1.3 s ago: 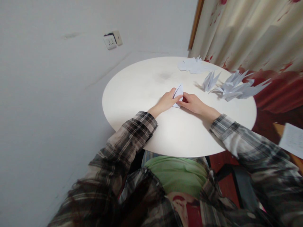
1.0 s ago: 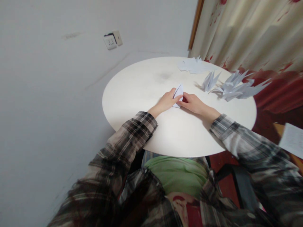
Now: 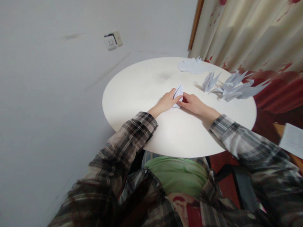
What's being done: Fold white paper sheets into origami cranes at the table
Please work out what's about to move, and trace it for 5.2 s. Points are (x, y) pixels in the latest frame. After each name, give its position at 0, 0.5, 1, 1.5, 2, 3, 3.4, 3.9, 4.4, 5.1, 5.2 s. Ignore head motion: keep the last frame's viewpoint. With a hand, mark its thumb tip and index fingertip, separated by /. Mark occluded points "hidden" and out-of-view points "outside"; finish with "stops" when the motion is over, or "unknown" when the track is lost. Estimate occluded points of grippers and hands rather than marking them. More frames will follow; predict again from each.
partly folded white paper crane: (178, 95) (179, 95) (179, 93) (181, 91) (179, 88) (178, 89) (179, 90) stops
right hand: (177, 102)/(179, 102) (177, 102)/(180, 101) (180, 99)/(181, 99) (181, 96)/(183, 94) (181, 95)/(183, 98) (179, 98)/(181, 102) (176, 100)/(178, 103) stops

